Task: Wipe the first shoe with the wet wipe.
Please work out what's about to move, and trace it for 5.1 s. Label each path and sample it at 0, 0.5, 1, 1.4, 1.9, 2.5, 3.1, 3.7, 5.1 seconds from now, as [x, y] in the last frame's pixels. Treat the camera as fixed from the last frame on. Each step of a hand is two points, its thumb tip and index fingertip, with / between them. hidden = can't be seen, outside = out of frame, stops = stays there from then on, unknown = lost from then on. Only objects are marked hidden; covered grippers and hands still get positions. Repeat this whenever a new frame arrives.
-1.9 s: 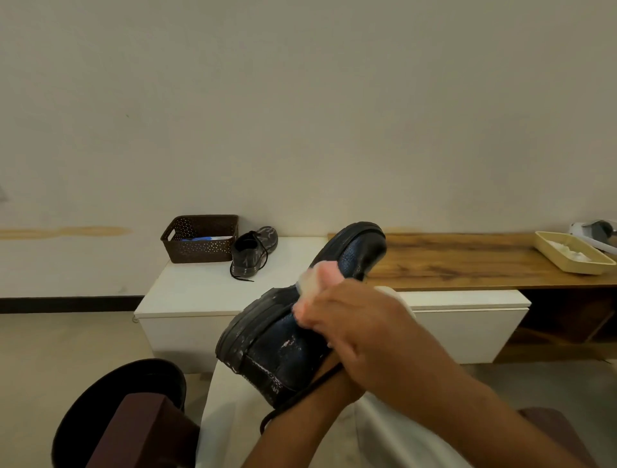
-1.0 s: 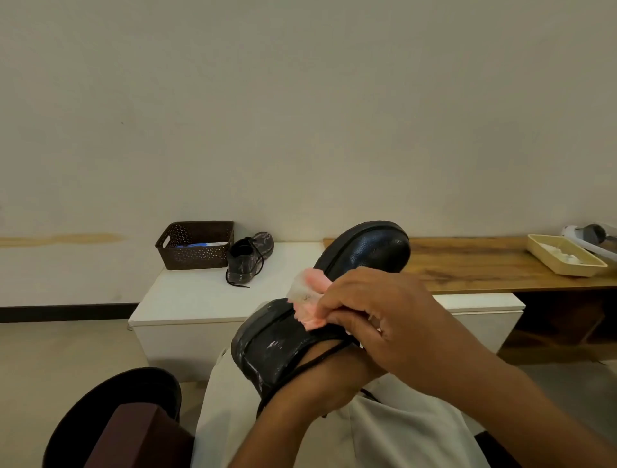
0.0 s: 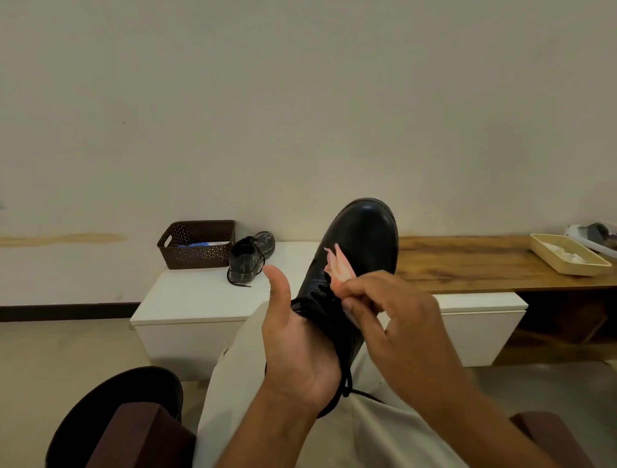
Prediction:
black leather lace-up shoe: [333, 294] [327, 288] [326, 290] [317, 293] [328, 296] [312, 291] [315, 295] [318, 298] [308, 290]
pink-stained wet wipe: [338, 268] [337, 266] [331, 265] [340, 296] [359, 226] [351, 295] [356, 295] [346, 220] [339, 262]
left hand: [283, 265]/[356, 263] [262, 265]/[342, 258] [253, 262]/[336, 258] [242, 269]/[320, 256] [245, 269]/[320, 257] [231, 264]/[301, 249] [237, 267]/[305, 257] [236, 267]/[307, 255] [236, 266]/[298, 255]
right hand: [345, 300]/[337, 291] [347, 286]/[345, 268] [347, 278]/[343, 272] [352, 321]/[349, 314] [376, 236]/[376, 232] [364, 305]/[360, 302] [361, 319]/[358, 317] [350, 231]/[349, 231] [354, 263]/[355, 261]

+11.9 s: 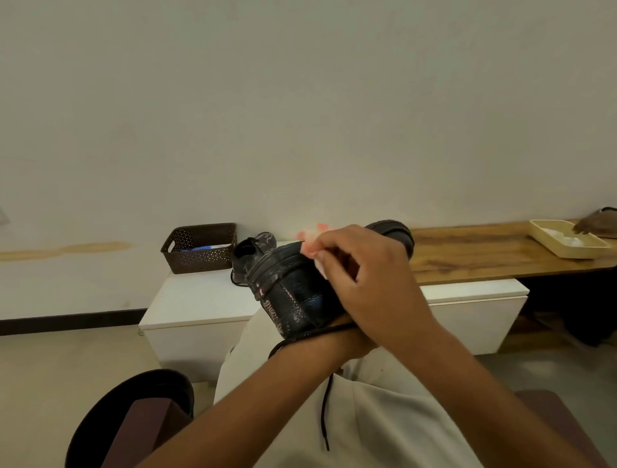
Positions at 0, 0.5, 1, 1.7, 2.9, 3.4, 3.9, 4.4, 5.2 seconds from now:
black leather lace-up shoe: hidden [330, 273] [336, 234] [300, 245] [292, 244] [305, 230] [303, 243] [301, 243] [293, 231]
pink-stained wet wipe: [312, 240] [382, 220] [401, 202] [309, 215] [319, 244] [316, 258] [320, 260] [338, 272] [368, 306]
right hand: [322, 253]/[313, 249] [398, 221]/[393, 218] [420, 201]/[419, 196] [324, 225]/[321, 209] [336, 251]/[337, 250] [331, 264]/[332, 258] [337, 263]/[337, 256] [353, 279]/[352, 266] [375, 307]/[375, 301]

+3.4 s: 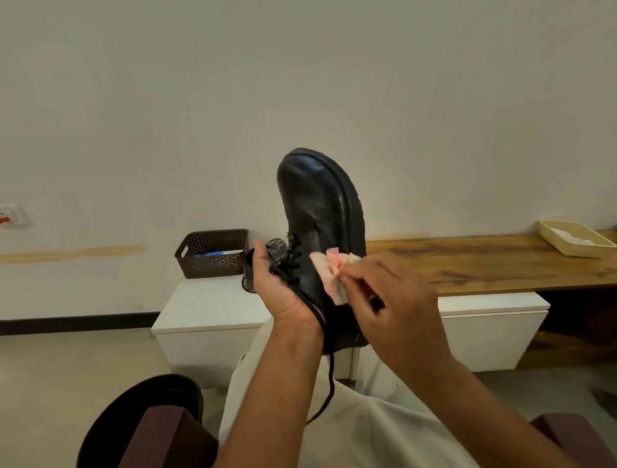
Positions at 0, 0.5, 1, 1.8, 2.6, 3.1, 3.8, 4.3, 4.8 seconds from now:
black leather lace-up shoe: [321, 241] [318, 254] [316, 254] [308, 242] [334, 229] [338, 235] [332, 247] [325, 246] [296, 246]
pink-stained wet wipe: [333, 270] [337, 272] [355, 285] [386, 321] [369, 318] [400, 291] [397, 272] [361, 251] [326, 222]
left hand: [267, 238]/[312, 227] [263, 243]/[308, 234] [256, 234]/[299, 226] [245, 224]/[278, 217] [278, 202]/[297, 193] [326, 243]/[343, 217] [312, 238]/[329, 227] [320, 237]/[334, 221] [330, 245]/[320, 235]
right hand: [348, 277]/[348, 270] [354, 276]/[354, 268] [370, 293]/[369, 279] [393, 323]/[393, 317] [373, 308]/[367, 299] [399, 284]/[394, 280] [387, 278]/[386, 270] [384, 251]/[383, 238] [331, 198]/[329, 209]

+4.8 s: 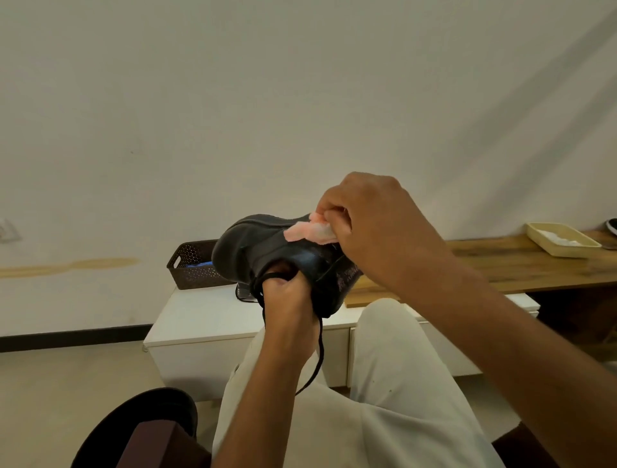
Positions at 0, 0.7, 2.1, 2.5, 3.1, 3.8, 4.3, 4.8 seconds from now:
black leather lace-up shoe: [284, 253] [293, 250] [271, 275] [276, 279] [277, 282] [298, 283] [281, 280] [262, 293]
pink-stained wet wipe: [311, 230] [336, 239] [320, 264] [339, 267] [342, 271] [337, 263] [318, 268] [300, 279]
left hand: [317, 251]/[308, 242] [286, 247]/[295, 234] [322, 290]/[313, 270] [321, 293]/[306, 270] [334, 302]/[339, 292] [323, 287]/[313, 260] [308, 284]/[305, 273] [337, 297]/[323, 275]
right hand: [315, 206]/[314, 216] [353, 237]/[353, 235] [340, 255]/[330, 255] [366, 269]/[354, 267] [362, 262]/[352, 260] [362, 261]/[356, 249] [342, 256]/[326, 238] [322, 271]/[308, 270]

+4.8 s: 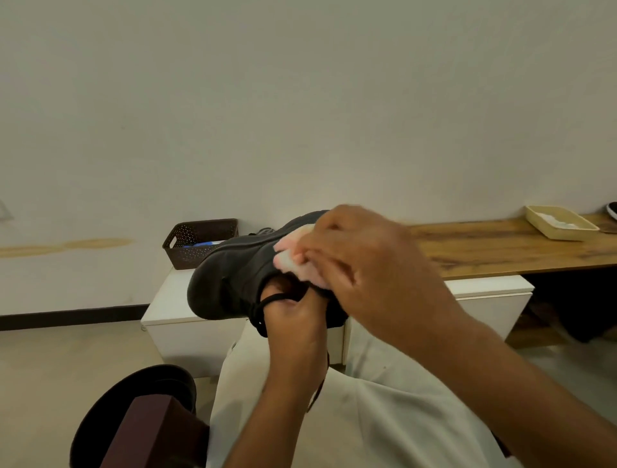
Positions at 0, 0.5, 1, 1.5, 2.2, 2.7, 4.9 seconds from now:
black leather lace-up shoe: [255, 268] [282, 245] [286, 247] [274, 250] [286, 265] [267, 255] [261, 270]
pink-stained wet wipe: [294, 254] [325, 258] [260, 288] [293, 268] [321, 241] [310, 238] [266, 235]
left hand: [332, 273]/[318, 250] [277, 252]/[273, 227] [296, 260]/[303, 256] [282, 259]/[308, 255] [282, 261]/[310, 244] [262, 251]/[286, 229] [318, 323]/[320, 343]
right hand: [317, 245]/[303, 244] [341, 254]/[338, 245] [286, 292]/[274, 280] [314, 278]/[300, 268] [335, 251]/[333, 246] [318, 236]/[319, 229] [274, 219]/[262, 223]

